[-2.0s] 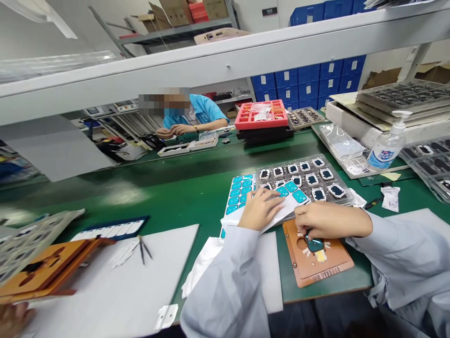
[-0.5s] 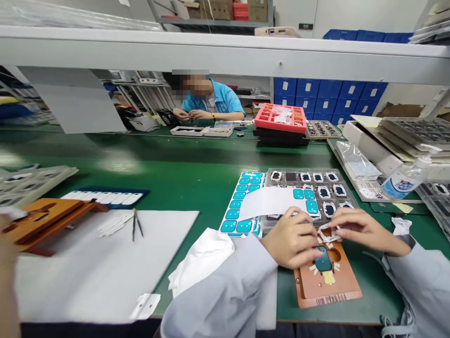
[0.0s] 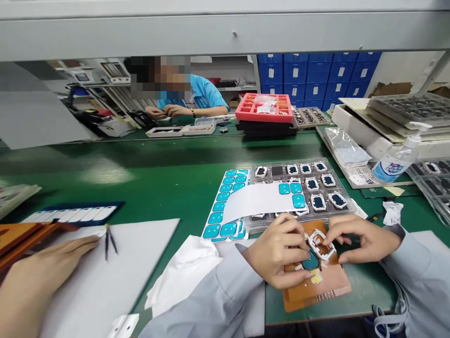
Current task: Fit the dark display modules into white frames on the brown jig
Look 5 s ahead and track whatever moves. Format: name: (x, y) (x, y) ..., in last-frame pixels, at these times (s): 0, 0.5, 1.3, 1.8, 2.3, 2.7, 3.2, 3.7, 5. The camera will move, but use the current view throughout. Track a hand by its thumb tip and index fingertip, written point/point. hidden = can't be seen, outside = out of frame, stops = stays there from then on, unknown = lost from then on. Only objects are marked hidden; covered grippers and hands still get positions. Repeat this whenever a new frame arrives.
white watch frame: (321, 245) (314, 250) (309, 255) (308, 255) (321, 254) (326, 248) (331, 232) (330, 220) (275, 172)
white backing sheet with teal films: (263, 199) (263, 199) (263, 199) (263, 199) (263, 199) (263, 199) (263, 199) (267, 199) (253, 202)
dark teal display film: (310, 260) (310, 260) (310, 260) (308, 255) (320, 253) (326, 248) (332, 233) (330, 222) hidden
left hand: (314, 275)/(311, 266) (318, 271)/(292, 256) (322, 282)/(305, 242) (321, 278)/(299, 248) (331, 290)/(326, 232) (323, 259)/(318, 239) (304, 231)/(300, 211) (287, 206)/(275, 186) (271, 202)/(270, 193)
right hand: (340, 266)/(322, 249) (325, 259)/(315, 249) (319, 273)/(313, 255) (318, 270)/(317, 260) (326, 277)/(322, 239) (337, 267)/(323, 234) (340, 253)/(326, 220) (340, 236)/(327, 211) (285, 209)/(282, 197)

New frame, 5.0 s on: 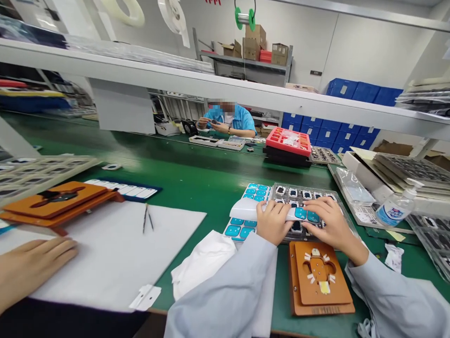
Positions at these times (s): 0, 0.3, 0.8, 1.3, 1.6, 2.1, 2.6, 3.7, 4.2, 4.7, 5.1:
white watch frame: (281, 191) (281, 191) (281, 191) (281, 191) (281, 191) (281, 191) (281, 191) (307, 207) (333, 251) (330, 254) (329, 258)
dark teal display film: (314, 214) (310, 215) (317, 205) (329, 257) (321, 268) (321, 271) (321, 273) (322, 272) (322, 268) stops
left hand: (290, 216)/(291, 208) (288, 215)/(289, 211) (296, 218)/(292, 208) (302, 227)/(296, 209) (302, 223)/(298, 216) (324, 261)/(315, 264) (323, 294)/(324, 280) (332, 309)/(325, 279) (331, 302)/(326, 278) (333, 298)/(327, 276) (330, 283)/(316, 267)
right hand: (306, 221)/(304, 211) (304, 220)/(300, 212) (326, 202)/(324, 201) (328, 248)/(326, 248) (322, 255)/(320, 260) (326, 255)/(321, 267) (334, 232)/(329, 247) (312, 213)/(308, 210) (340, 266)/(335, 262) (339, 266)/(334, 248) (337, 276)/(330, 255)

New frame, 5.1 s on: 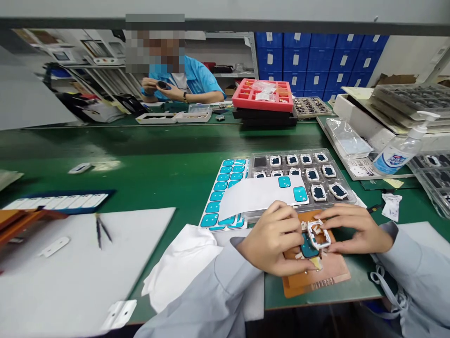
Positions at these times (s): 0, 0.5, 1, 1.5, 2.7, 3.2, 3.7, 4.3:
white watch frame: (319, 235) (309, 243) (309, 244) (318, 242) (287, 245) (260, 196) (256, 163) (257, 164)
dark teal display film: (309, 248) (309, 245) (309, 245) (315, 241) (294, 228) (270, 190) hidden hidden
left hand: (319, 267)/(304, 248) (320, 270)/(301, 234) (318, 268)/(300, 237) (322, 253)/(321, 227) (277, 196)/(269, 183) (276, 197)/(268, 182) (278, 195)/(266, 182) (281, 196)/(265, 179)
right hand: (328, 253)/(319, 231) (319, 262)/(314, 240) (316, 263)/(314, 242) (320, 256)/(318, 222) (311, 249)/(287, 206) (266, 206)/(257, 188) (266, 164)/(259, 153) (336, 175)/(338, 170)

